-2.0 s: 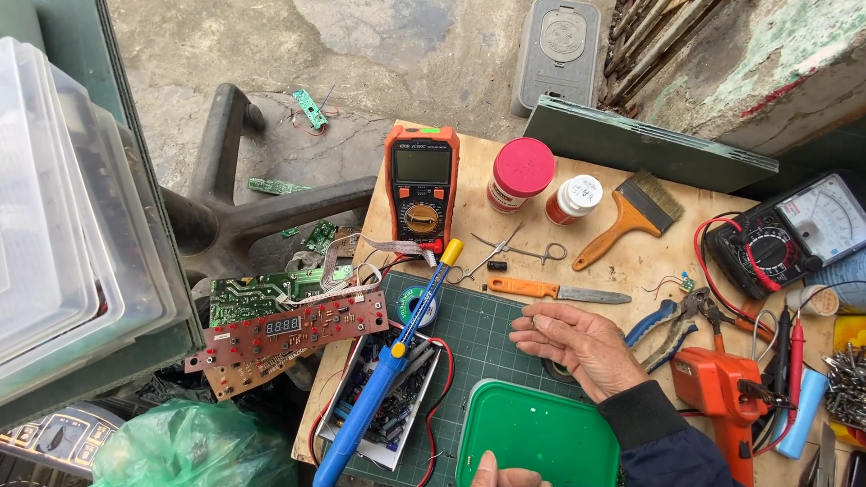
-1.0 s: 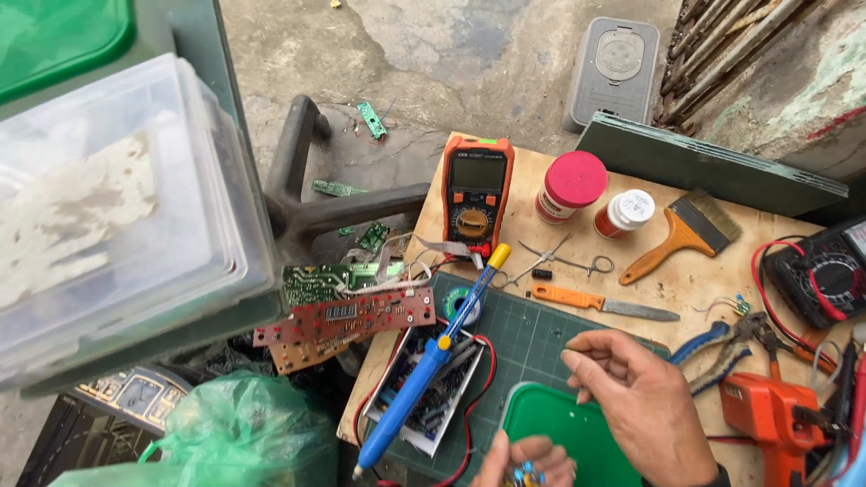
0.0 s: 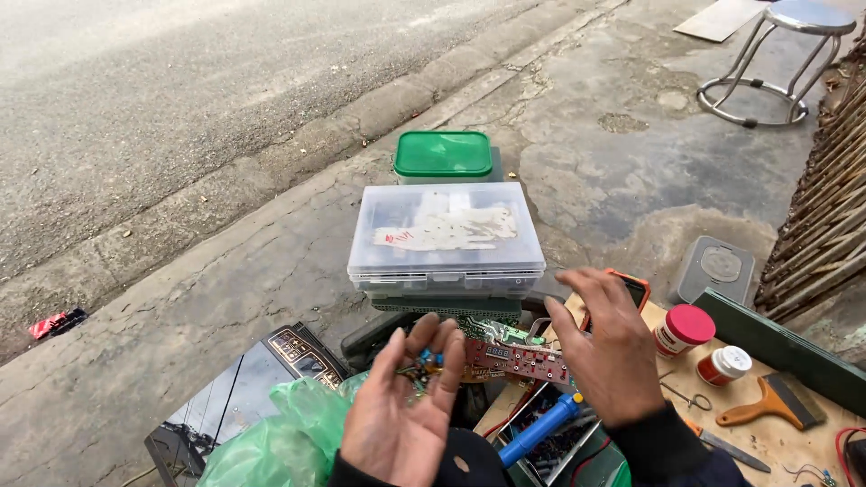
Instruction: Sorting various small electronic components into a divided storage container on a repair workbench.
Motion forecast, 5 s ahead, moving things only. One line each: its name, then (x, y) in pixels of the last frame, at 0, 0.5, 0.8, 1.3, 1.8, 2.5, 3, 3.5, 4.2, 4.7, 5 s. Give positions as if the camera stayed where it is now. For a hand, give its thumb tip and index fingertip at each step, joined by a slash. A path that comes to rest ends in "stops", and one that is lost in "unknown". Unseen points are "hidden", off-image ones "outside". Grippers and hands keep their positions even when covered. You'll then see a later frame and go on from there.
clear plastic storage box's hinged lid: (445, 227) (438, 225) (436, 199) (437, 194) (434, 191) (434, 191) (432, 184) (433, 194) (446, 168) stops
handful of small colorful electronic components: (421, 369) (384, 396) (419, 331) (452, 229) (445, 221) (441, 219) (442, 228) (424, 214) (397, 193) (373, 184) (374, 183)
white taped strip of resistors: hidden hidden (501, 239) (501, 239) (491, 233) (486, 207) hidden hidden (433, 193) (391, 221) (390, 223)
left hand: (399, 332)/(431, 325) (364, 358)/(397, 350) (409, 299)/(437, 296) (450, 198)/(468, 200) (448, 187)/(463, 188) (444, 186)/(455, 187) (440, 200)/(458, 203) (413, 180)/(434, 183) (402, 156)/(415, 160) (379, 150)/(393, 153) (382, 149)/(392, 154)
right hand: (549, 307)/(558, 278) (524, 260)/(506, 226) (551, 212)/(525, 196) (530, 202)/(563, 202) (497, 265)/(487, 226) (509, 224)/(491, 205) (523, 196)/(511, 183) (507, 218)/(461, 204) (457, 228)/(430, 209) (397, 257)/(388, 242) (388, 269)/(376, 256)

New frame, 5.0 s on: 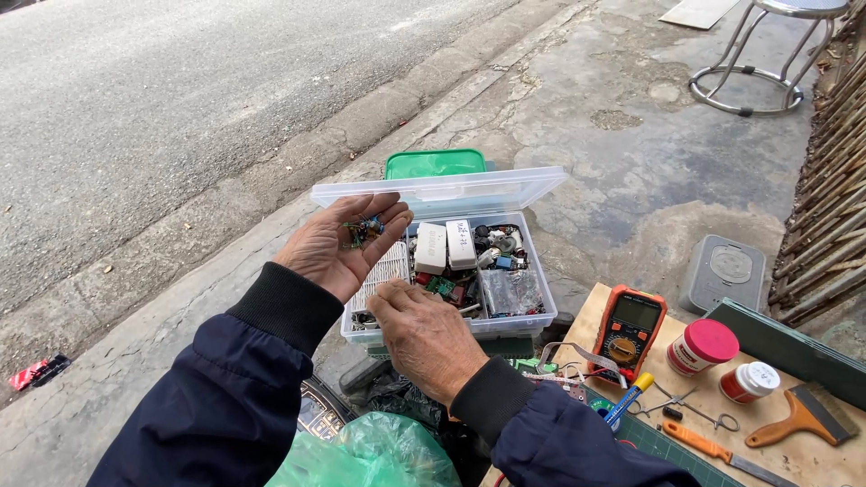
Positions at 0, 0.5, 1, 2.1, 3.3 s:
clear plastic storage box's hinged lid: (440, 191) (441, 199) (423, 215) (414, 220) (423, 244)
handful of small colorful electronic components: (363, 230) (379, 241) (406, 249) (480, 274) hidden
small clear plastic bag: (511, 292) (511, 292) (491, 285) (522, 242) (499, 283)
left hand: (368, 193)/(381, 195) (385, 203)/(396, 205) (417, 218)/(422, 216) (472, 222)/(501, 248) (459, 293)/(477, 289)
right hand: (385, 320)/(370, 306) (496, 270)/(481, 258) (492, 303)/(485, 270) (534, 241)/(545, 258) (513, 273)/(521, 234)

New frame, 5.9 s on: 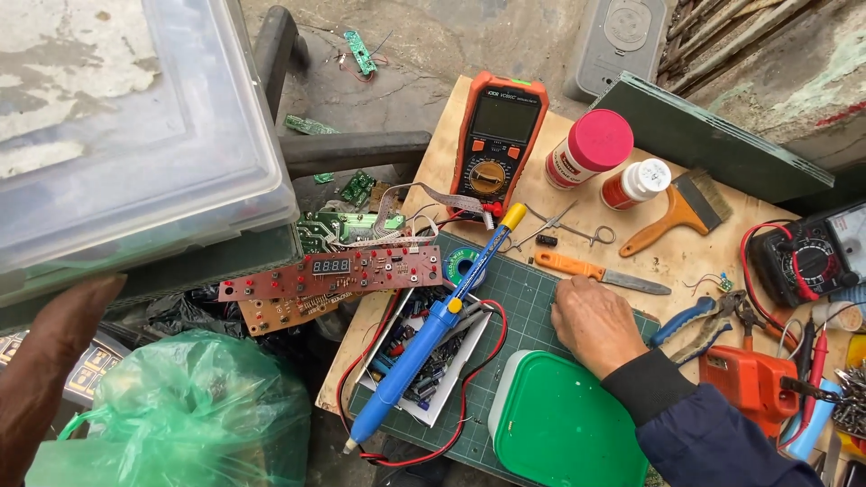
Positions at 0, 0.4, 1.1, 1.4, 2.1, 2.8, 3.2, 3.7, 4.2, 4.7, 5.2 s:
small pill bottle with white cap: (636, 184) (636, 184) (636, 184) (636, 184) (636, 184) (636, 184) (636, 184) (636, 184) (636, 184) (644, 176) (823, 442)
left hand: (122, 278)/(114, 280) (130, 279)/(128, 278) (75, 333)/(77, 307) unknown
right hand: (560, 305)/(571, 311) (559, 306)/(567, 310) (554, 305)/(563, 304) (596, 347)/(595, 343) (582, 427)/(570, 411) (599, 430)/(590, 414) (606, 440)/(596, 428) (618, 416)/(604, 393) (630, 347)/(619, 329) (623, 356)/(607, 340) (799, 368)/(780, 343)

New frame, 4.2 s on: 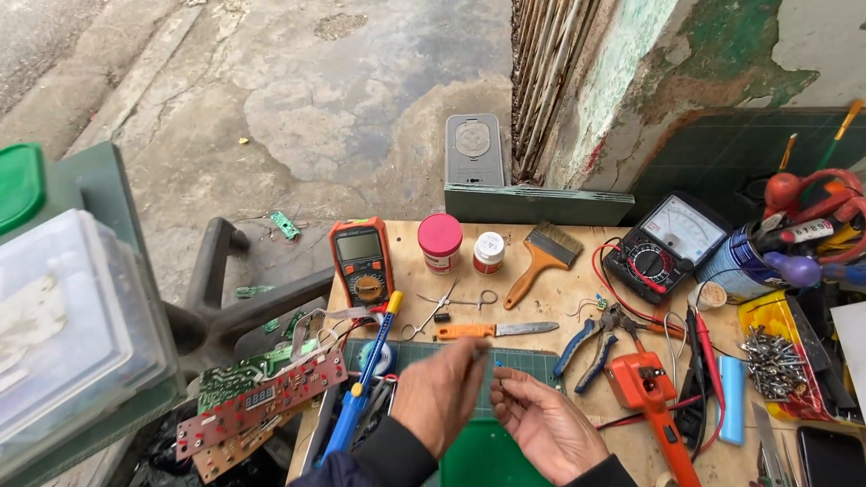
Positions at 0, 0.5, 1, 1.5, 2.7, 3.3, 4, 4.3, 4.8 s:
small pill bottle with white cap: (489, 253) (491, 246) (578, 408) outside outside outside outside outside outside
left hand: (487, 361)/(483, 349) (493, 259)/(490, 222) (585, 418)/(578, 358) outside/(631, 451) outside outside (531, 475)/outside (532, 473)/outside (524, 478)/outside
right hand: (505, 384)/(498, 372) (532, 394)/(520, 385) (619, 356)/(606, 340) (670, 432)/(652, 404) outside/(707, 460) (731, 456)/outside outside outside/(584, 447) outside/(656, 458)

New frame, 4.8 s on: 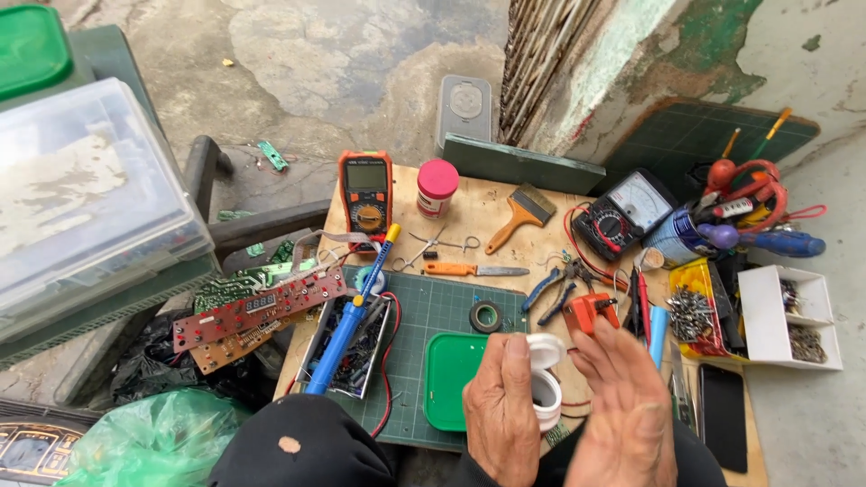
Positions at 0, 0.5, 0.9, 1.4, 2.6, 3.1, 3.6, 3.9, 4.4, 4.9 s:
small pill bottle with white cap: (541, 395) (546, 417) (543, 439) (479, 268) (491, 210) stops
left hand: (512, 343)/(530, 372) (555, 395)/(554, 405) (577, 397)/(553, 393) (450, 237)/(466, 239) (426, 266)/(416, 259) (343, 341)/(347, 332) (44, 336)/(44, 317) (29, 322)/(43, 312) (43, 313)/(52, 309) (34, 308)/(44, 301)
right hand: (653, 405)/(609, 331) (603, 379)/(538, 360) (580, 375)/(520, 365) (452, 293)/(469, 258) (438, 395)/(438, 378) (435, 392)/(438, 392) (383, 363)/(383, 366) (145, 344)/(141, 344) (87, 353)/(79, 346) (101, 346)/(92, 341)

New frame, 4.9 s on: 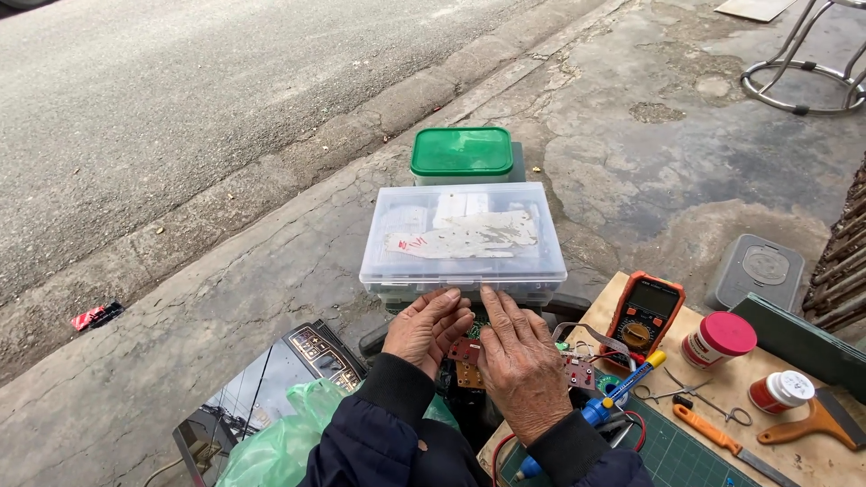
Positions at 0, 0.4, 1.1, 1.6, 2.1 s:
left hand: (454, 294)/(452, 292) (453, 298)/(451, 296) (455, 301)/(452, 297) (448, 283)/(452, 267) (390, 295)/(389, 283)
right hand: (488, 335)/(483, 330) (493, 334)/(491, 335) (472, 294)/(482, 301) (487, 309)/(487, 306) (487, 316)/(485, 308)

